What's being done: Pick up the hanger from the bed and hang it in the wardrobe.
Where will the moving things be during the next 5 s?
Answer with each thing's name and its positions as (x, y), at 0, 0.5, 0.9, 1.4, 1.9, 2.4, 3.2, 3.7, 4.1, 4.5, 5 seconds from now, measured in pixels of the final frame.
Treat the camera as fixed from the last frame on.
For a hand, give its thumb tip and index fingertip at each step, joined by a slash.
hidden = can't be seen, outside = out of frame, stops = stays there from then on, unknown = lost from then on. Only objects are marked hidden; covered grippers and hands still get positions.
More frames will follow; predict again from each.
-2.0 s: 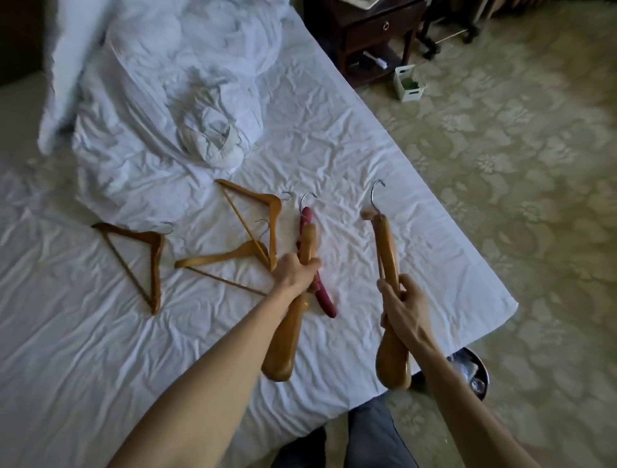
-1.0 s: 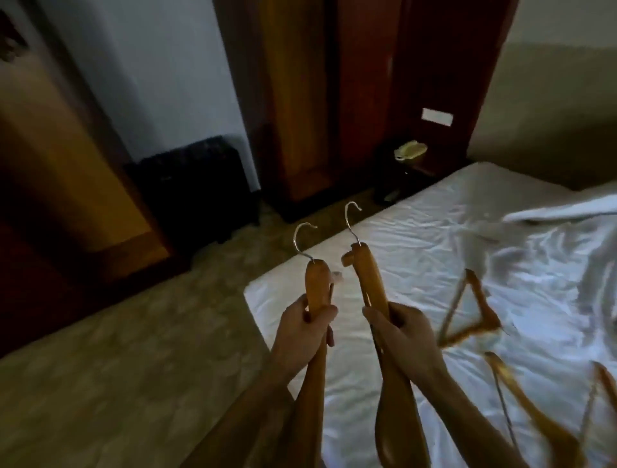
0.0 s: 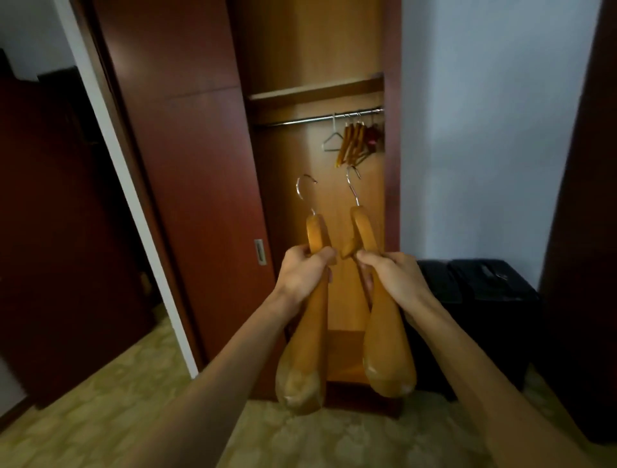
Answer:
wide-shouldered wooden hanger: (311, 304) (291, 198) (283, 180) (291, 157) (309, 150) (322, 153) (323, 157) hidden hidden hidden hidden
wide-shouldered wooden hanger: (378, 290) (319, 192) (303, 176) (306, 151) (325, 148) (333, 152) (327, 153) hidden hidden hidden hidden
left hand: (336, 252)/(336, 267) (301, 171)/(303, 180) (291, 159)/(292, 165) (298, 140)/(299, 145) (315, 135)/(314, 140) (327, 139)/(329, 144) (316, 166)/(318, 165) (338, 275)/(337, 279) (320, 326)/(317, 326) (352, 373)/(348, 369) (389, 392)/(384, 389)
right hand: (356, 252)/(360, 277) (310, 171)/(310, 183) (297, 161)/(296, 168) (302, 138)/(303, 144) (322, 135)/(322, 139) (328, 140)/(328, 146) (329, 158)/(325, 162) (340, 265)/(339, 267) (334, 343)/(326, 357) (283, 407)/(279, 403) outside

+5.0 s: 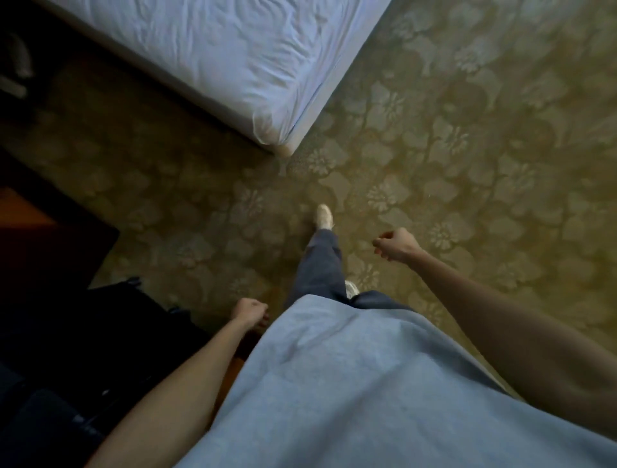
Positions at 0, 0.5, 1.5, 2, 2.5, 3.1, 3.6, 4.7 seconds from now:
left hand: (265, 308)/(269, 315) (284, 139)/(286, 144) outside outside outside outside outside outside
right hand: (376, 241)/(376, 252) (405, 106)/(403, 118) outside outside outside outside outside outside

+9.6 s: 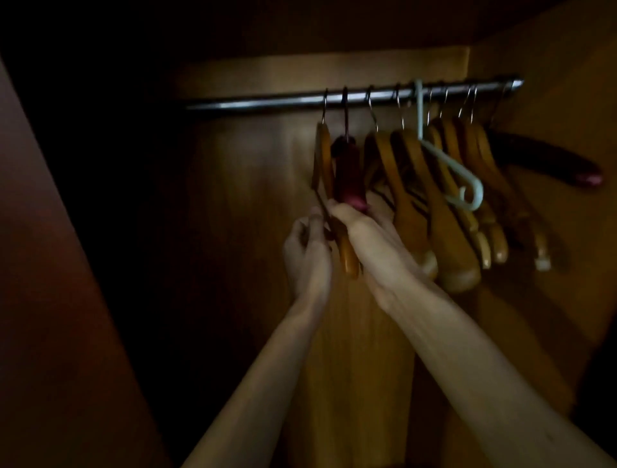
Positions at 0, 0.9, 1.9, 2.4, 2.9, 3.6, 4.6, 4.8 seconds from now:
left hand: (314, 211)/(333, 219) outside unknown
right hand: (332, 205)/(340, 202) outside unknown

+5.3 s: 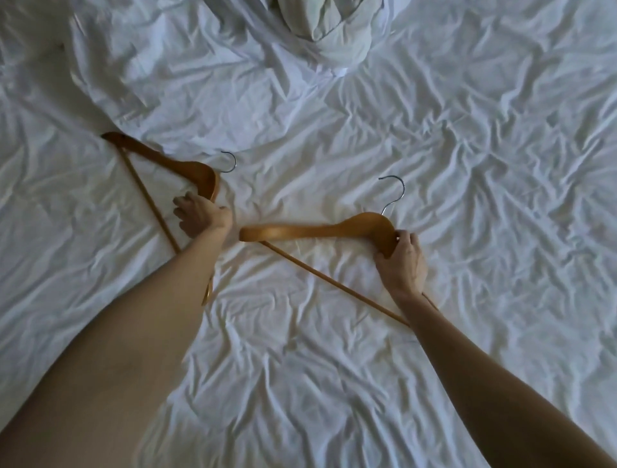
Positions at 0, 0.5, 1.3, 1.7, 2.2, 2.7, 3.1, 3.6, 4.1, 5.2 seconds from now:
slim dark wooden hanger: (191, 193) (198, 225) outside hidden hidden hidden hidden hidden hidden hidden
wide wooden hanger with bar: (362, 241) (374, 266) hidden hidden hidden hidden hidden hidden hidden hidden
left hand: (220, 210)/(195, 204) (221, 241)/(196, 232) unknown
right hand: (381, 256)/(394, 237) (378, 275)/(390, 293) unknown

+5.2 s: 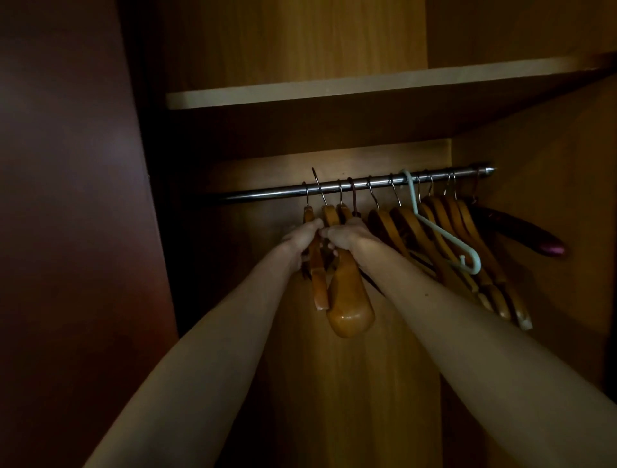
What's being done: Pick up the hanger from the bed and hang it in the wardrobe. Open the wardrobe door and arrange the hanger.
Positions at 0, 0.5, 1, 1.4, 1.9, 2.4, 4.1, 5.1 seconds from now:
slim dark wooden hanger: (314, 251) (316, 265) (320, 262) (324, 270) (324, 270) hidden hidden hidden
wide wooden hanger with bar: (341, 268) (344, 283) (354, 281) (351, 291) (348, 357) (348, 357) (348, 357) hidden
dark red sliding wardrobe door: (77, 232) (77, 232) (77, 232) (77, 232) (77, 232) outside outside outside
left hand: (325, 226)/(328, 234) (326, 232)/(326, 243) (328, 245)/(327, 248) (318, 330)/(326, 328) outside outside outside outside
right hand: (323, 229)/(328, 238) (321, 237)/(323, 256) (333, 254)/(339, 262) (339, 343)/(344, 317) outside outside outside outside

